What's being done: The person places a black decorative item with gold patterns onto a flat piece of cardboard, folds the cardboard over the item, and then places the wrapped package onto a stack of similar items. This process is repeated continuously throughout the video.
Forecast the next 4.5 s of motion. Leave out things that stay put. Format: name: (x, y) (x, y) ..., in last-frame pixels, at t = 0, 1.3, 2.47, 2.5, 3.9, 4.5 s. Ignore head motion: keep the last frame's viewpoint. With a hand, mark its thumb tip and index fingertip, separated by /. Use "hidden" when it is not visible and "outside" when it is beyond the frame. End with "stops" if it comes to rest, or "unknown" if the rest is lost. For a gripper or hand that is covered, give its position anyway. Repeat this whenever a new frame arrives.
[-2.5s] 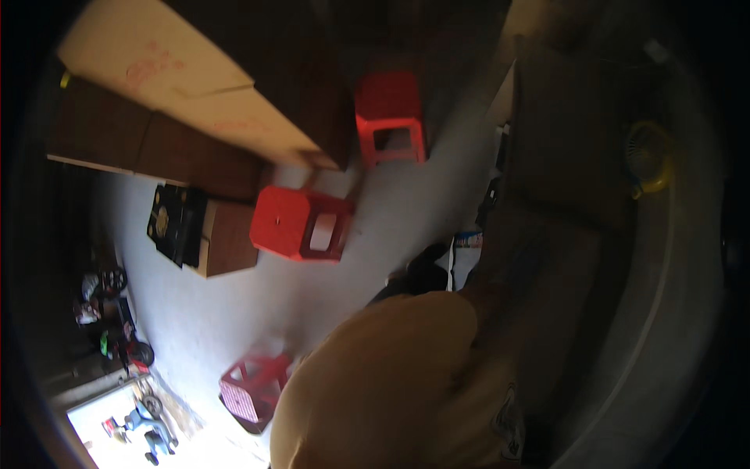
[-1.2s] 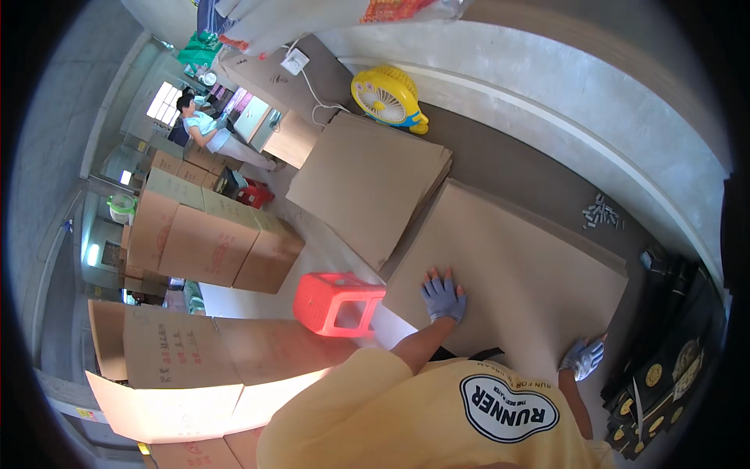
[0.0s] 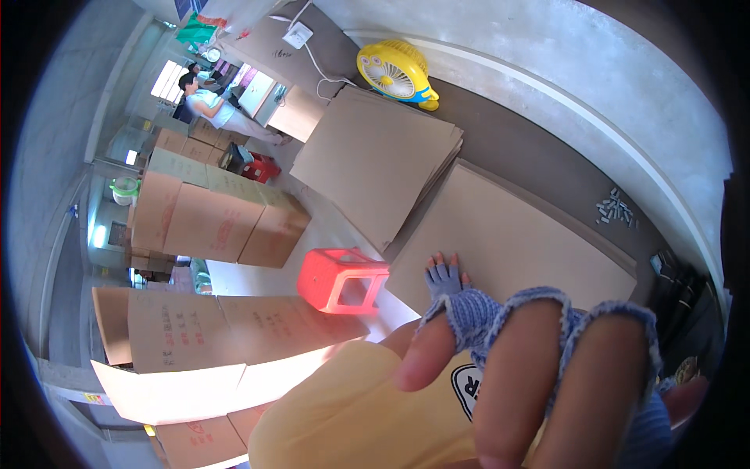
black and gold printed cardboard sheet: (516, 252) (516, 252) (526, 292) (531, 296) (527, 298) (529, 306)
left hand: (462, 277)/(449, 255) (465, 274)/(452, 254) (436, 236)/(422, 226) (438, 235)/(426, 226) (521, 271)/(528, 250) (516, 329)/(525, 307)
right hand: (632, 414)/outside (600, 326)/(616, 326) (628, 320)/(633, 316) (629, 324)/(634, 319) (538, 278)/(558, 262) (590, 233)/(601, 219)

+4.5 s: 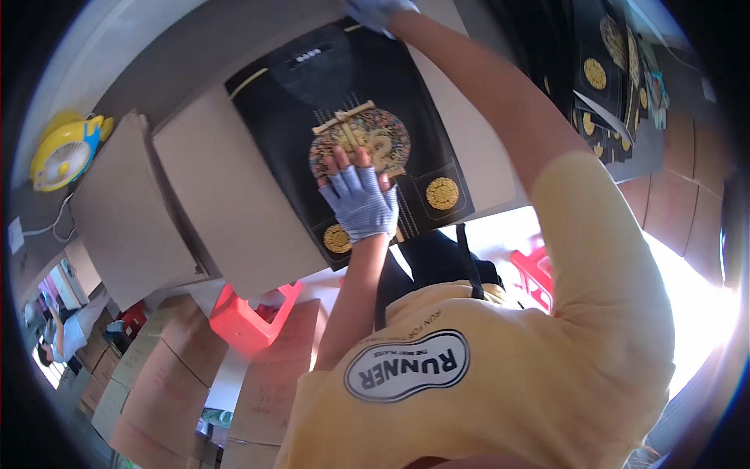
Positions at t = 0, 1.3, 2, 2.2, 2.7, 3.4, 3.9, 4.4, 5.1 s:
black and gold printed cardboard sheet: (357, 143) (362, 139) (562, 53) (600, 47) (608, 36) stops
black and gold printed cardboard sheet: (229, 193) (229, 193) (229, 193) (229, 193) (229, 193) (344, 137) (368, 143) (368, 131) (364, 137)
left hand: (382, 174)/(360, 147) (427, 186)/(394, 161) (441, 212)/(442, 175) (422, 217)/(423, 183) (380, 231)/(366, 204) (301, 209)/(273, 200) (241, 187)/(222, 169) (330, 118)/(312, 96) (328, 126)/(311, 103)
right hand: (343, 12)/outside (340, 305)/(319, 301) (613, 124)/(619, 113) (618, 73)/(635, 61) (583, 24)/(596, 14) (511, 68)/(517, 69) (503, 46)/(487, 15) (369, 94)/(359, 62) (363, 111)/(356, 79)

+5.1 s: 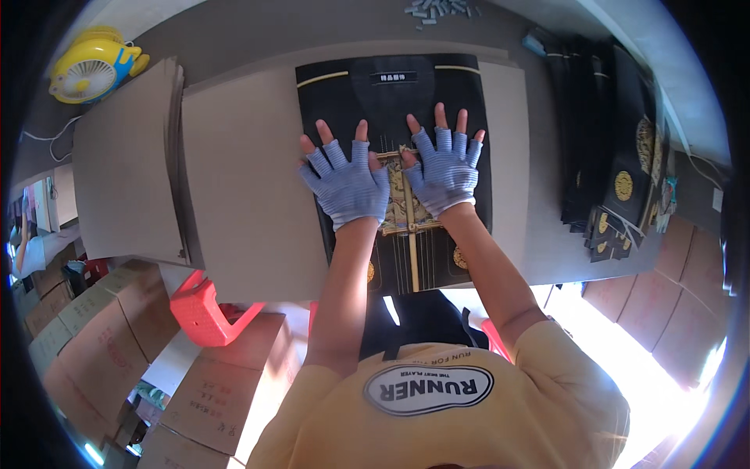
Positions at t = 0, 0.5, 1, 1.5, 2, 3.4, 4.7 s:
black and gold printed cardboard sheet: (396, 176) (404, 175) (414, 174) (410, 182) (401, 182) (642, 145) (645, 148)
black and gold printed cardboard sheet: (252, 182) (252, 182) (252, 182) (252, 182) (252, 182) (252, 182) (358, 173)
left hand: (368, 154)/(360, 124) (439, 224)/(418, 190) (445, 220)/(421, 188) (434, 226)/(417, 192) (424, 225)/(409, 191) (364, 277)/(352, 247) (359, 275)/(356, 246)
right hand: (407, 151)/(411, 117) (400, 134)/(407, 97) (283, 250)/(267, 231) (427, 63)/(430, 37) (454, 295)/(464, 262) (593, 129)/(607, 109) (499, 157)/(521, 148)

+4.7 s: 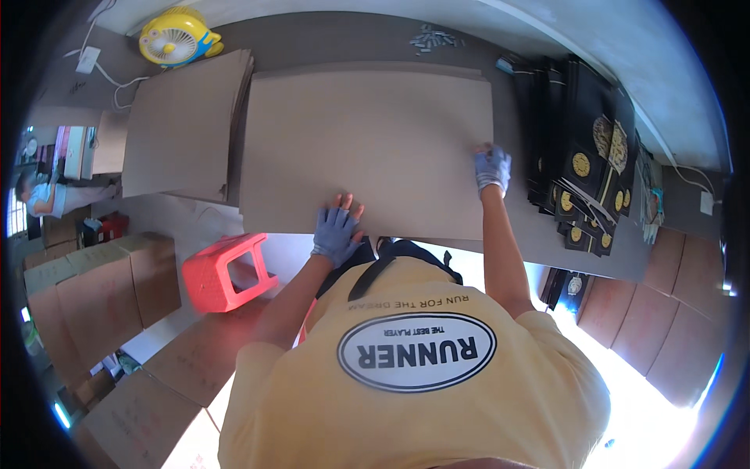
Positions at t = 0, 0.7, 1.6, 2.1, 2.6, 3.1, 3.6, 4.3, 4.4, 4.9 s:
black and gold printed cardboard sheet: (369, 152) (395, 156) (401, 159) (396, 151) (396, 148) (402, 159) (385, 149) (379, 168) (381, 165) (518, 157)
left hand: (360, 234)/(361, 206) (325, 191)/(305, 173) (391, 139)/(383, 115) (381, 132)/(374, 111) (399, 159)/(389, 133) (398, 189)/(393, 162) (414, 201)/(403, 174) (428, 213)/(411, 183) (422, 211)/(408, 182) (395, 216)/(403, 188)
right hand: (477, 151)/(497, 148) (522, 148)/(528, 148) (429, 124)/(435, 101) (405, 143)/(416, 119) (406, 142)/(416, 118) (426, 138)/(435, 110) (352, 99)/(351, 78) (329, 246)/(317, 238) (390, 179)/(392, 166) (529, 207)/(542, 193)

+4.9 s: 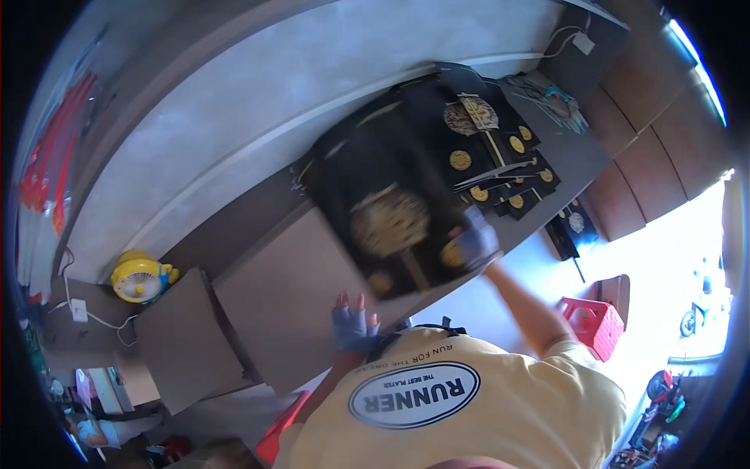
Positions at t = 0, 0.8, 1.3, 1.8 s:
black and gold printed cardboard sheet: (390, 219) (464, 125) (475, 143) (475, 143)
left hand: (373, 317)/(359, 296) (354, 356)/(335, 340) (358, 349)/(340, 330) (364, 345)/(356, 327)
right hand: (455, 228)/(455, 209) (439, 126)/(446, 108) (395, 237)/(397, 233) (412, 214)/(416, 214)

